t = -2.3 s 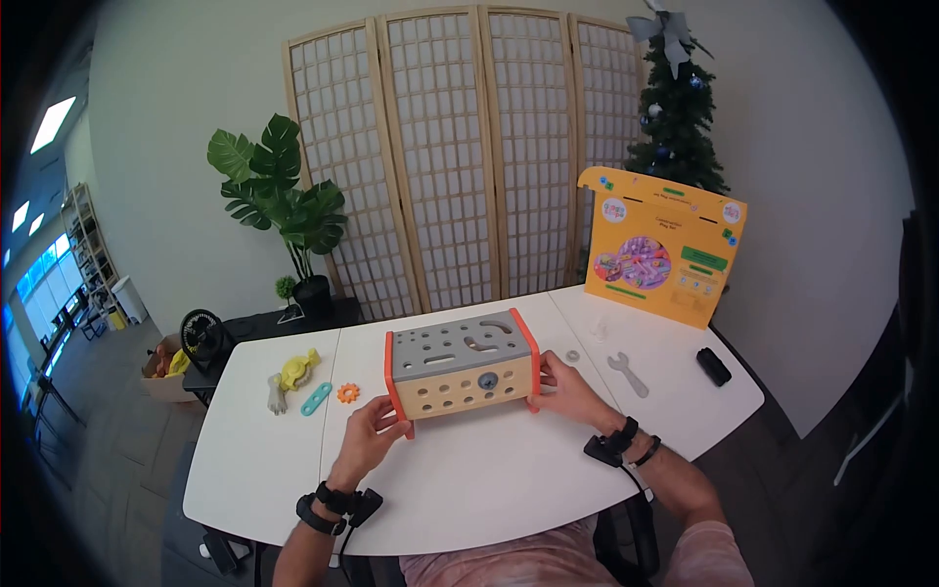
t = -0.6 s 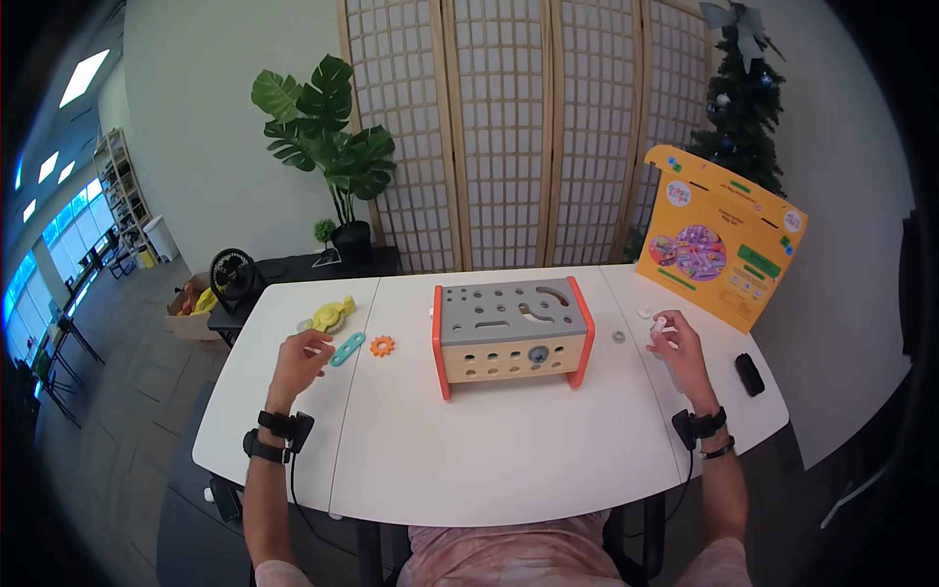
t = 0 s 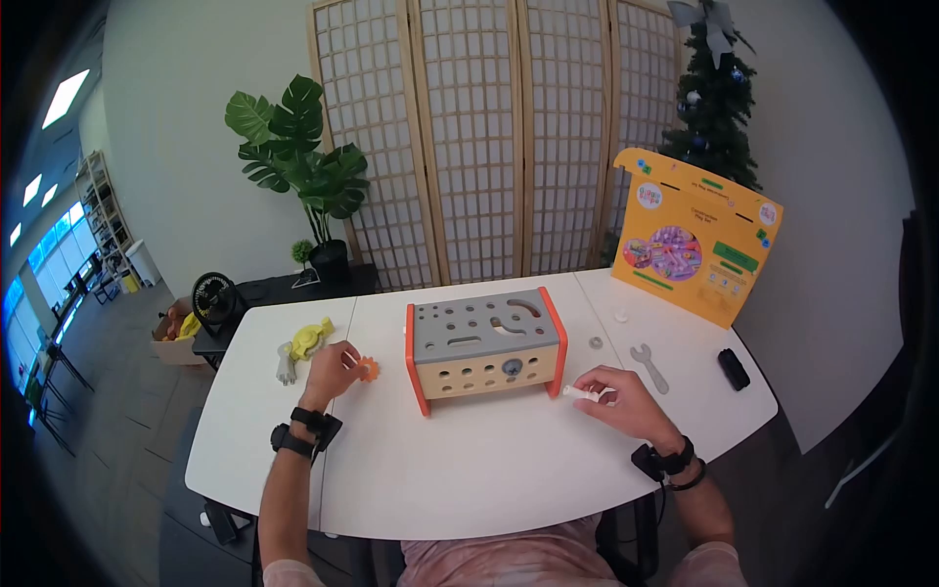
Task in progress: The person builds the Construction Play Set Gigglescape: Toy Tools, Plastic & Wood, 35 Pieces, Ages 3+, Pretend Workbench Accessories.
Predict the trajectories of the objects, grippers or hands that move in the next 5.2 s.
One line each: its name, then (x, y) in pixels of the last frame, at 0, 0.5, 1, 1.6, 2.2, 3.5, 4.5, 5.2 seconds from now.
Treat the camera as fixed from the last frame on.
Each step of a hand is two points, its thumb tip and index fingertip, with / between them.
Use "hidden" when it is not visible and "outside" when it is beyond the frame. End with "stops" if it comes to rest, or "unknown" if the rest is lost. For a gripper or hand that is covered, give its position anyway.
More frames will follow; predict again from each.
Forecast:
orange gear: (367, 368) (399, 363) (465, 374) stops
white toy bolt: (581, 395) (537, 406) (496, 422) (472, 396) (469, 386) stops
left hand: (363, 367)/(357, 360) (392, 361)/(387, 346) (455, 376)/(455, 361) (454, 372)/(460, 358) (456, 373)/(451, 335) (464, 381)/(448, 338) (466, 402)/(451, 340) (463, 402)/(450, 340)
right hand: (577, 402)/(579, 387) (540, 413)/(535, 401) (510, 435)/(488, 418) (475, 402)/(463, 383) (476, 393)/(479, 346) (468, 384)/(478, 340) (525, 418)/(537, 414) (555, 410)/(562, 408)

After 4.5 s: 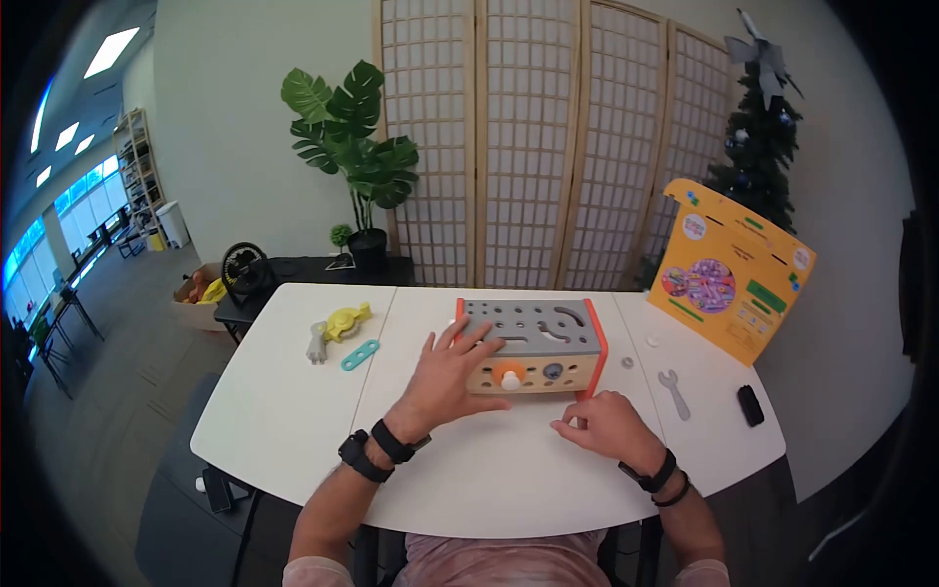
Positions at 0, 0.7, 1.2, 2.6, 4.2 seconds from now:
white toy bolt: (651, 339) (651, 339) hidden (587, 328) (585, 331)
left hand: (505, 403)/(499, 341) (502, 403)/(498, 340) (490, 389)/(501, 332) stops
right hand: (559, 425)/(569, 423) (587, 422)/(593, 421) (650, 340)/(647, 338) (589, 332)/(586, 317) (591, 326)/(587, 321)

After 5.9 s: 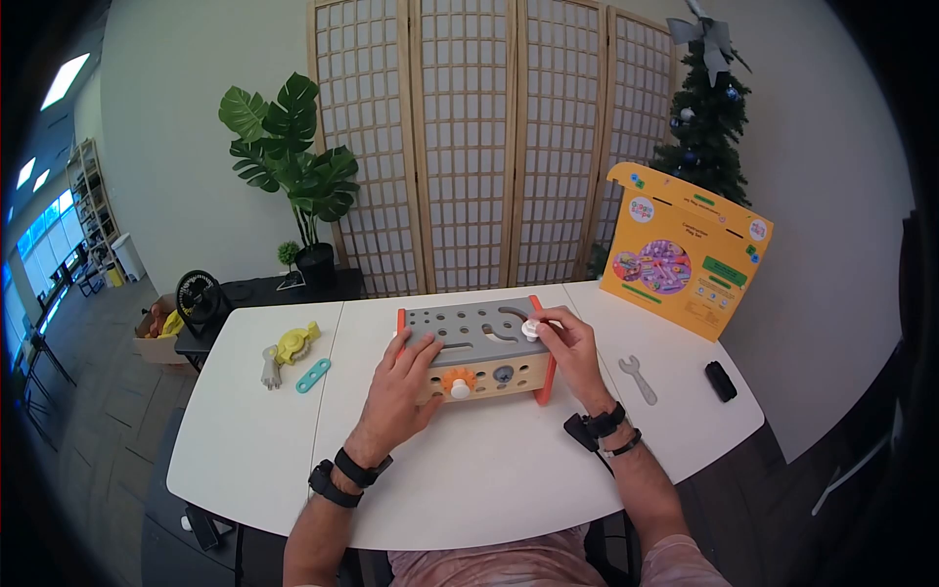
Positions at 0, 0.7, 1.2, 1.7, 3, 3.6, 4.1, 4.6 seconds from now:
yellow toy circular saw: (292, 348) (292, 348) (292, 348) (292, 348) (292, 348) (292, 348) (293, 344) (279, 330)
right hand: (539, 324)/(530, 316) (530, 332)/(539, 320) (533, 336)/(535, 310) (535, 334)/(535, 317) (536, 335)/(534, 316) (535, 339)/(534, 313) (517, 362)/(533, 304) (517, 362)/(532, 308)

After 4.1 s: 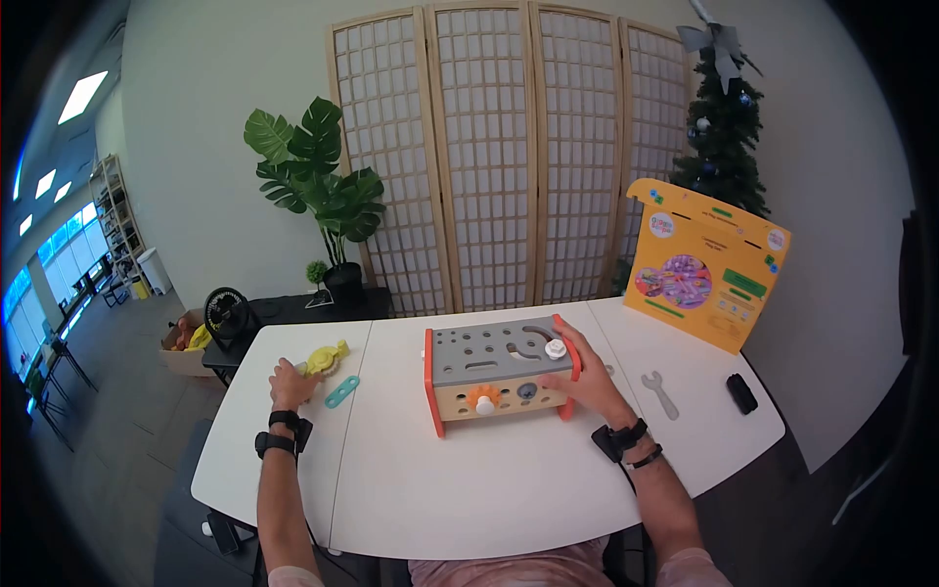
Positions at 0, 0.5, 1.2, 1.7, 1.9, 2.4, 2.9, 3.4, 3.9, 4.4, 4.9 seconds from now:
yellow toy circular saw: (323, 361) (309, 347) (441, 306) (443, 311) (444, 315) (446, 318) (450, 319) (467, 314) stops
left hand: (321, 374)/(284, 358) (304, 369)/(290, 375) (435, 324)/(442, 309) (433, 327)/(437, 307) (434, 330)/(439, 310) (434, 333)/(439, 310) (437, 334)/(442, 312) (441, 341)/(441, 331) (451, 347)/(440, 342) (453, 342)/(439, 339) (355, 381)/(336, 357)

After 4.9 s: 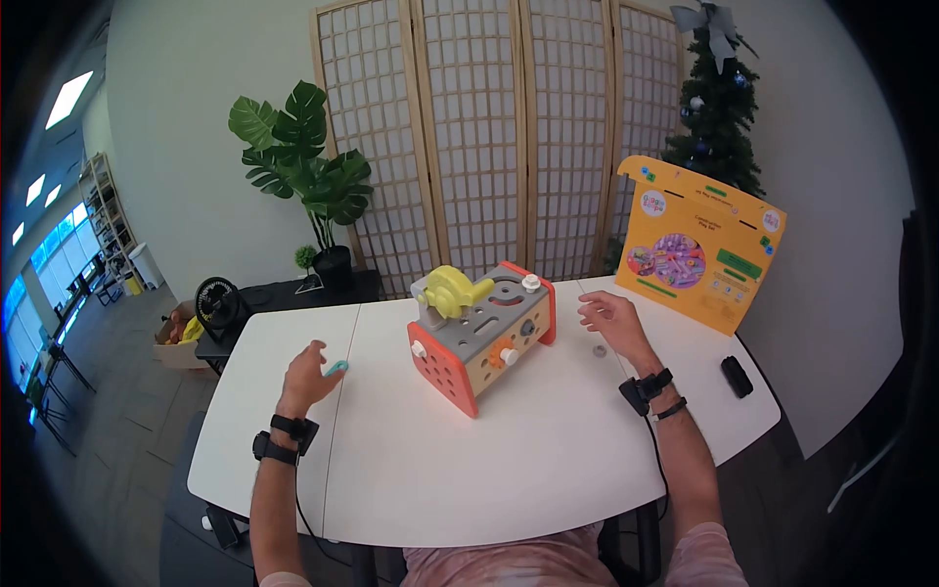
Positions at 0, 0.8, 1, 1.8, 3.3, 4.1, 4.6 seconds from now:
teal strip with holes: (335, 370) (355, 361) (380, 347) (457, 342) (465, 341) stops
small gray nut: (599, 351) (599, 351) (599, 351) (599, 351) (599, 351) (505, 387) (505, 387)
left hand: (344, 366)/(324, 342) (336, 366)/(330, 363) (355, 357)/(352, 351) (433, 355)/(431, 339) (425, 362)/(418, 351) (418, 429)/(409, 420) (419, 445)/(408, 431)
right hand: (583, 307)/(579, 297) (550, 334)/(545, 332) (525, 343)/(521, 338) (488, 346)/(487, 334) (577, 308)/(572, 300) (525, 406)/(508, 389) (635, 354)/(615, 347)

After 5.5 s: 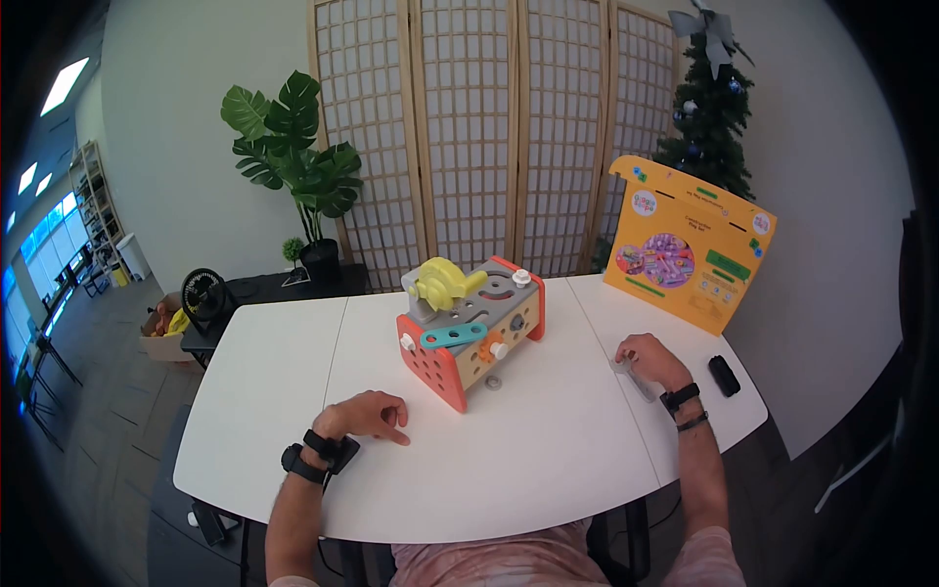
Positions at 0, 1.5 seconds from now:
gray toy wrench: (635, 379) (518, 366)
right hand: (634, 357)/(621, 356) (524, 372)/(531, 366)

